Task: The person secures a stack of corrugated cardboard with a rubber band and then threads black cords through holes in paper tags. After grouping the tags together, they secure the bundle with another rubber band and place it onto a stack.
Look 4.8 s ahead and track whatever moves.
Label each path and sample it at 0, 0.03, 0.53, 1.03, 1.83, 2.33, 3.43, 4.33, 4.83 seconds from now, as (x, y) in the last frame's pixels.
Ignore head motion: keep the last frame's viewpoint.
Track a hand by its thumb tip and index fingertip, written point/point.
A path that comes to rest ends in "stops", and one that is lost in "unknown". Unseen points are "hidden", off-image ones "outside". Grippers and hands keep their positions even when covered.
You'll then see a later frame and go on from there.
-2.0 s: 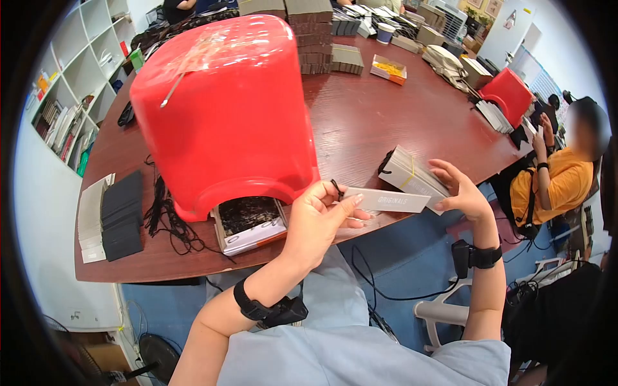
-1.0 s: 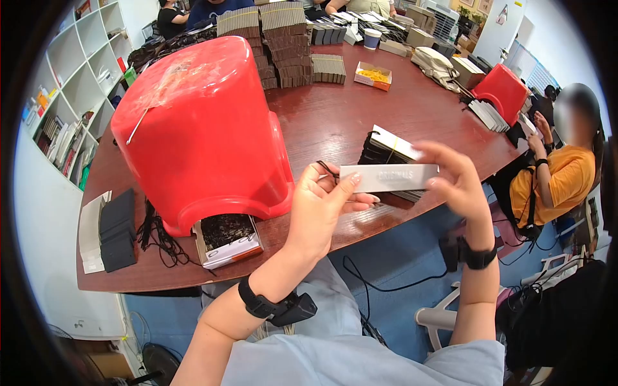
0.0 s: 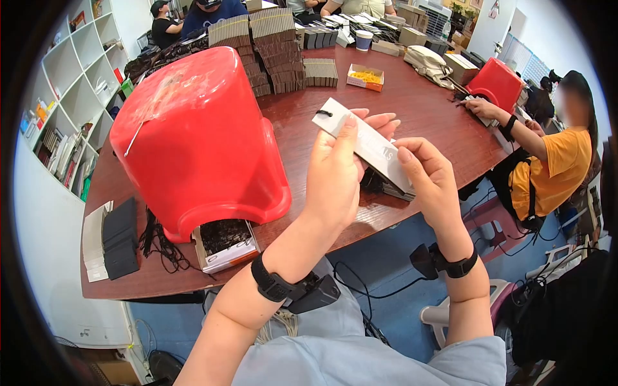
grey and white tag with black cord: (367, 143) (365, 144) (388, 161) (412, 155) (390, 153) (377, 154) (328, 113) (326, 141) (342, 131)
left hand: (350, 116)/(367, 110) (347, 116)/(364, 111) (378, 146)/(382, 128) (331, 135)/(336, 125) (369, 169)/(367, 161) (354, 155)/(351, 149) (301, 106)/(302, 109) (294, 130)/(296, 127) (320, 114)/(316, 112)
right hand: (404, 150)/(395, 145) (404, 150)/(395, 144) (397, 174)/(383, 168) (423, 165)/(409, 164) (395, 162)/(382, 162) (408, 150)/(402, 152) (381, 175)/(384, 151) (384, 182)/(383, 165) (384, 193)/(394, 160)

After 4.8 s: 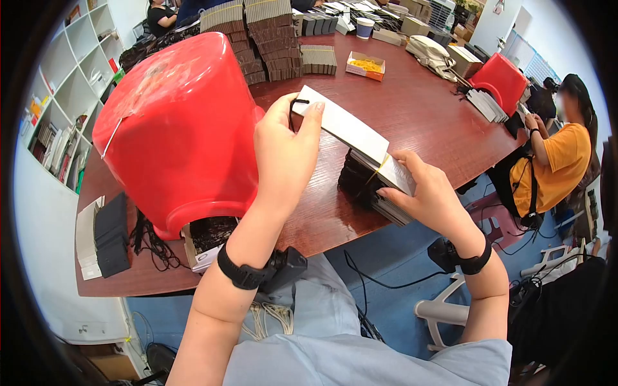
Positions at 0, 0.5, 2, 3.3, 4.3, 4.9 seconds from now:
grey and white tag with black cord: (341, 124) (377, 148) (390, 169) (378, 164) (376, 167) (374, 178)
thick bundle of corded grey tags: (379, 185) (387, 184) (382, 174) (372, 171) (370, 173) (371, 181)
yellow rubber band: hidden hidden hidden hidden (376, 127) (383, 163)
left hand: (317, 104)/(312, 102) (363, 127)/(351, 116) (379, 189)/(372, 177) (359, 197)/(351, 173) (356, 197)/(353, 163) (354, 200)/(375, 147)
right hand: (385, 192)/(397, 156) (394, 180)/(413, 132) (379, 210)/(400, 178) (401, 57)/(397, 56) (379, 112)/(377, 118) (397, 170)/(400, 164)

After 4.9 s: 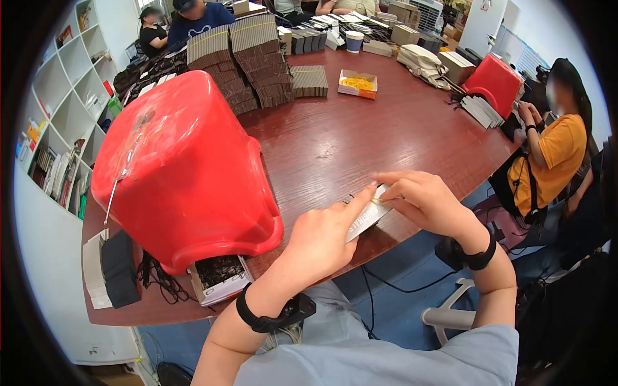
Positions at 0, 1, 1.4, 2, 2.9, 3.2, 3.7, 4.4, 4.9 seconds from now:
thick bundle of corded grey tags: (365, 216) (335, 206) (349, 208) (361, 209) (357, 192) (358, 204) (359, 212) (352, 220) (349, 219)
yellow rubber band: (376, 200) (349, 195) (355, 200) (365, 207) (351, 193) (363, 197) (373, 210) (358, 209) (353, 207)
left hand: (350, 236)/(368, 183) (321, 226)/(304, 169) (339, 222)/(319, 173) (355, 237)/(334, 176) (347, 221)/(334, 179) (337, 230)/(338, 198) (344, 228)/(346, 201) (345, 238)/(343, 213) (333, 242)/(336, 217)
right hand: (390, 206)/(393, 200) (400, 233)/(408, 231) (392, 231)/(393, 219) (379, 231)/(385, 167) (364, 219)/(374, 203) (368, 205)/(378, 198) (374, 225)/(384, 224) (377, 235)/(391, 226) (392, 217)/(405, 194)

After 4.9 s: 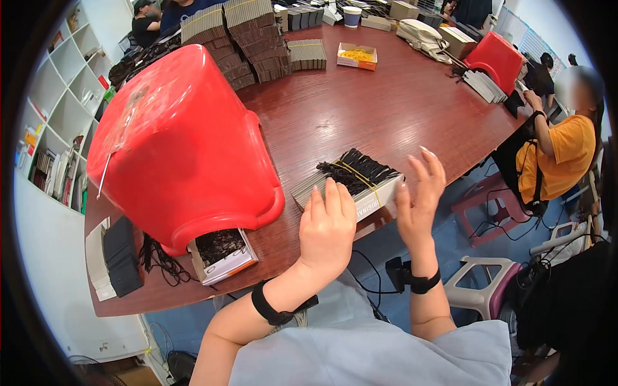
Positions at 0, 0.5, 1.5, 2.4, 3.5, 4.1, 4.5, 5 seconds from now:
thick bundle of corded grey tags: (351, 187) (336, 181) (361, 196) (355, 184) (347, 148) (305, 40) (309, 40) hidden
yellow rubber band: (355, 175) (328, 187) (352, 192) (357, 180) (346, 135) hidden hidden hidden
left hand: (336, 212)/(337, 185) (323, 210)/(308, 184) (363, 228)/(349, 207) (342, 214)/(340, 190) (367, 221)/(324, 169) (231, 301)/(235, 279) (228, 299)/(234, 283) (139, 295)/(136, 283)
right hand: (396, 185)/(409, 161) (420, 171)/(419, 136) (358, 195)/(377, 141) (446, 205)/(397, 86) (347, 196)/(347, 146) (293, 44)/(319, 44) (303, 46)/(326, 36) (329, 103)/(331, 81)

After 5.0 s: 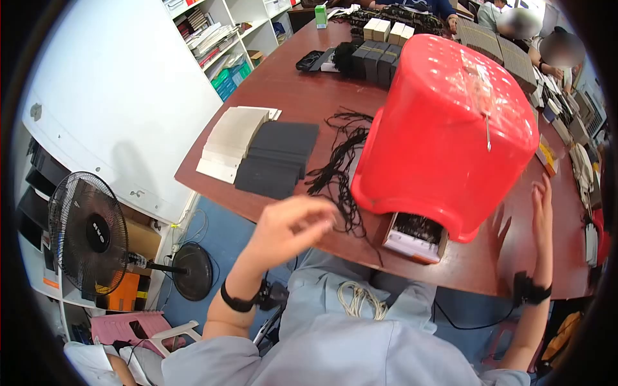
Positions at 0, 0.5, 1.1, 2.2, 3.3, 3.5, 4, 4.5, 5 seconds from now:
handful of black paper tags: (267, 180) (267, 180) (267, 180) (370, 257) (422, 278) (445, 270) (498, 234) (492, 205) (514, 196)
handful of light grey paper tags: (218, 166) (218, 166) (218, 166) (218, 166) (209, 155) (220, 156) (402, 181) (407, 166) (409, 167)
left hand: (325, 224)/(331, 210) (363, 270)/(376, 258) (375, 227)/(373, 227) (353, 281)/(345, 263) (204, 160)/(201, 146) (208, 157)/(218, 148) (418, 212)/(411, 179) (415, 198)/(405, 159) (422, 200)/(409, 166)
right hand: (536, 191)/(542, 175) (478, 266)/(491, 249) (463, 277)/(463, 271) (360, 298)/(376, 259) (413, 299)/(408, 283) (419, 298)/(430, 270) (464, 253)/(477, 244) (458, 229)/(467, 219) (481, 205)/(493, 193)

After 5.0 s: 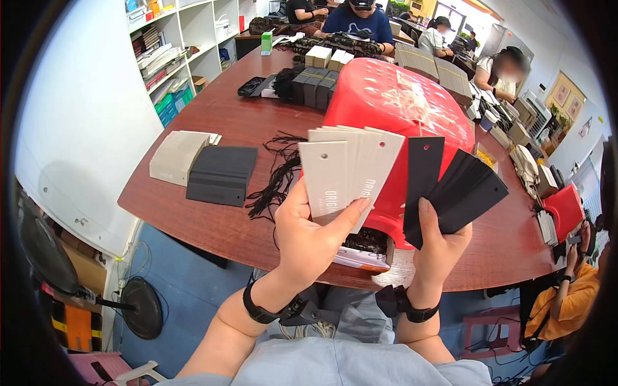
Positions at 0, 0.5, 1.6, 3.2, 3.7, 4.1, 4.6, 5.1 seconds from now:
handful of black paper tags: (454, 191) (451, 188) (455, 180) (461, 173) (460, 174) (470, 195) (452, 186) (464, 177)
handful of light grey paper tags: (348, 176) (367, 164) (347, 172) hidden (363, 161) (331, 162) (334, 165) (345, 162)
left hand: (364, 203)/(348, 174) (387, 188)/(376, 165) (371, 198)/(355, 170) unknown
right hand: (422, 204)/(433, 192) (417, 191)/(425, 185) (414, 186)/(421, 180) (420, 177)/(425, 173) (422, 177)/(426, 173) (426, 204)/(446, 191) (421, 194)/(429, 184) (425, 183)/(432, 174)

